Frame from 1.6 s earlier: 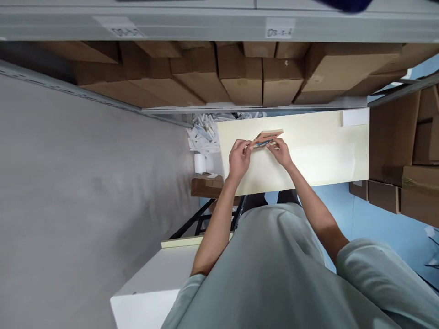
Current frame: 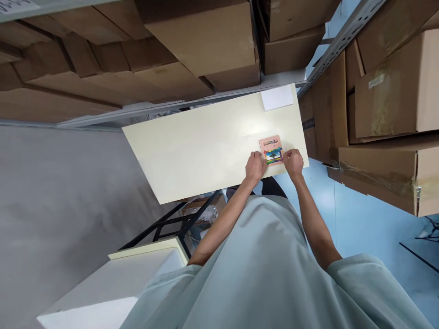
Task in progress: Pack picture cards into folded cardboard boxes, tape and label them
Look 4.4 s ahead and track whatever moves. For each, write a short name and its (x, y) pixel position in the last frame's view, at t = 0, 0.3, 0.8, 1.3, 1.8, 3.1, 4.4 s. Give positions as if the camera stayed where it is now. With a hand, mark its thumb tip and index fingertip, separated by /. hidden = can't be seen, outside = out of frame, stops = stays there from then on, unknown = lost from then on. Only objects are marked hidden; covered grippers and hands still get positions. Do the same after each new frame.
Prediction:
pink picture card pack: (272, 151) (264, 148) (249, 152) (250, 155) (247, 159) stops
translucent wrapping sheet: (250, 151) (262, 142) (248, 152) (249, 153) stops
black and yellow utility knife: hidden hidden hidden hidden outside outside (245, 141)
left hand: (264, 160)/(265, 156) (267, 152)/(270, 152) (237, 155)/(240, 159) (237, 158)/(239, 153) (234, 166)/(238, 156) (159, 47)/(174, 38) (226, 140)/(228, 142)
right hand: (287, 153)/(286, 155) (271, 156)/(273, 158) (256, 159)/(254, 154) (257, 163)/(252, 157) (256, 165)/(250, 159) outside (240, 150)/(240, 141)

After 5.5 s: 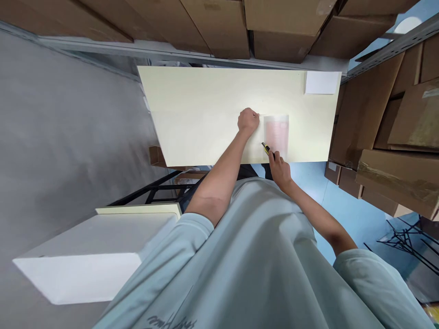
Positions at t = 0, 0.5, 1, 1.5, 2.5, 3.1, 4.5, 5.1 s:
pink picture card pack: (276, 138) (276, 138) (276, 138) (276, 138) (276, 136) (274, 136) (260, 141) (207, 119)
translucent wrapping sheet: (276, 136) (276, 136) (276, 136) (276, 136) (276, 135) (274, 134) (260, 141) (208, 119)
black and yellow utility knife: (268, 150) (267, 168) (301, 119) outside hidden hidden outside outside
left hand: (256, 114)/(256, 117) (256, 115)/(256, 116) (274, 105)/(280, 104) outside (263, 140)/(263, 136) (264, 140)/(263, 135) (264, 147)/(260, 146) (161, 142)/(159, 139)
right hand: (275, 163)/(269, 151) (277, 177)/(269, 167) (305, 130)/(310, 115) outside (282, 140)/(281, 132) (280, 135)/(281, 137) (257, 144)/(261, 143) (164, 138)/(186, 131)

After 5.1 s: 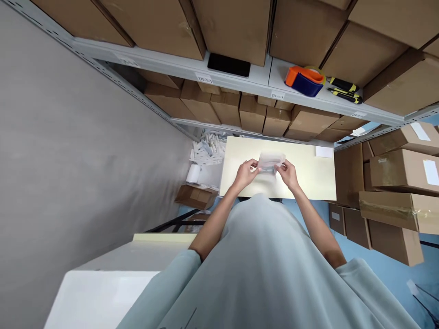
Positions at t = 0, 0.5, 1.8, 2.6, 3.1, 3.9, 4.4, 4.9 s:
pink picture card pack: (270, 163) (258, 168) (241, 153) (233, 153) (239, 152) stops
translucent wrapping sheet: (270, 163) (257, 169) (241, 152) (233, 154) (239, 152) stops
left hand: (259, 169)/(259, 168) (243, 164)/(244, 163) (232, 155)/(231, 150) (196, 185)/(198, 179) outside/(184, 322) outside unknown
right hand: (274, 165)/(275, 164) (261, 166)/(262, 167) (237, 149)/(239, 148) (219, 166)/(220, 158) (208, 269)/(202, 254) outside outside unknown

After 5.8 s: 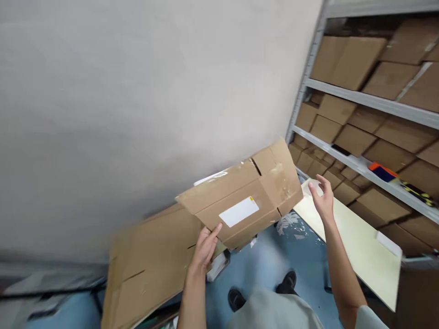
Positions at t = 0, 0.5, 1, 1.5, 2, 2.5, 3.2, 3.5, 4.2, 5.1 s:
folding cardboard box with white label: (244, 196) (362, 208) (394, 229) (398, 231) (389, 217) (358, 190) (367, 195) (368, 196) (367, 199) (364, 202)
left hand: (221, 224)/(221, 218) (338, 201)/(332, 193) (373, 210)/(371, 205) (393, 210)/(388, 210) (381, 196)/(381, 199) (338, 181)/(339, 183) (346, 187)/(344, 188) (346, 191)/(343, 188) (355, 201)/(351, 197) (347, 196)/(348, 193)
right hand: (310, 185)/(315, 177) (410, 237)/(409, 233) (424, 281)/(432, 278) (415, 265)/(408, 264) (396, 247)/(389, 248) (381, 207)/(382, 212) (389, 195)/(382, 200) (387, 195)/(383, 204) (388, 202)/(379, 206) (379, 217)/(379, 219)

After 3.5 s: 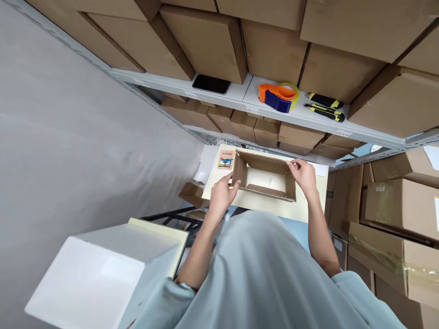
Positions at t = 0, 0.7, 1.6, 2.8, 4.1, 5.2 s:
folding cardboard box with white label: (265, 175) (263, 182) (266, 182) (239, 167) stops
orange and blue tape dispenser: (278, 97) (278, 97) (278, 97) (278, 97) (259, 141) (242, 177)
left hand: (237, 182)/(237, 172) (253, 190)/(252, 179) (250, 177)/(251, 169) (254, 138)/(257, 136) (233, 160)/(235, 157) (178, 169)/(191, 169)
right hand: (288, 159)/(290, 166) (292, 167)/(287, 170) (289, 186)/(291, 186) (289, 140)/(290, 132) (238, 154)/(243, 144) (230, 196)/(231, 191)

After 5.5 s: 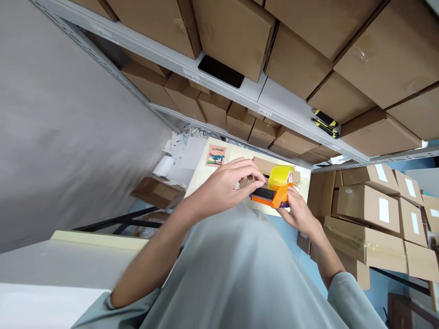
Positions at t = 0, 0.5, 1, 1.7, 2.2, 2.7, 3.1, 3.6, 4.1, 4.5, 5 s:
folding cardboard box with white label: (265, 168) (265, 168) (265, 168) (265, 168) (265, 168) (265, 168) (262, 174) (273, 177) (284, 181) (287, 181) (287, 182)
orange and blue tape dispenser: (274, 188) (271, 200) (290, 179) (287, 174) (283, 176) (277, 176) (275, 177) (279, 179) (319, 192) (329, 197) (316, 195)
left hand: (266, 183)/(264, 187) (258, 184)/(253, 188) (247, 167)/(244, 172) (246, 166)/(244, 172) (245, 168)/(242, 172) (240, 166)/(236, 172) (246, 171)/(242, 170) (254, 170)/(252, 171) stops
right hand: (275, 205)/(273, 201) (271, 208)/(276, 210) (289, 182)/(295, 186) (284, 175)/(291, 181) (280, 178)/(290, 183) (272, 177)/(283, 184) (270, 180)/(282, 184) (275, 184)/(286, 189) (323, 197)/(324, 202) (337, 200)/(337, 203) (315, 199)/(323, 202)

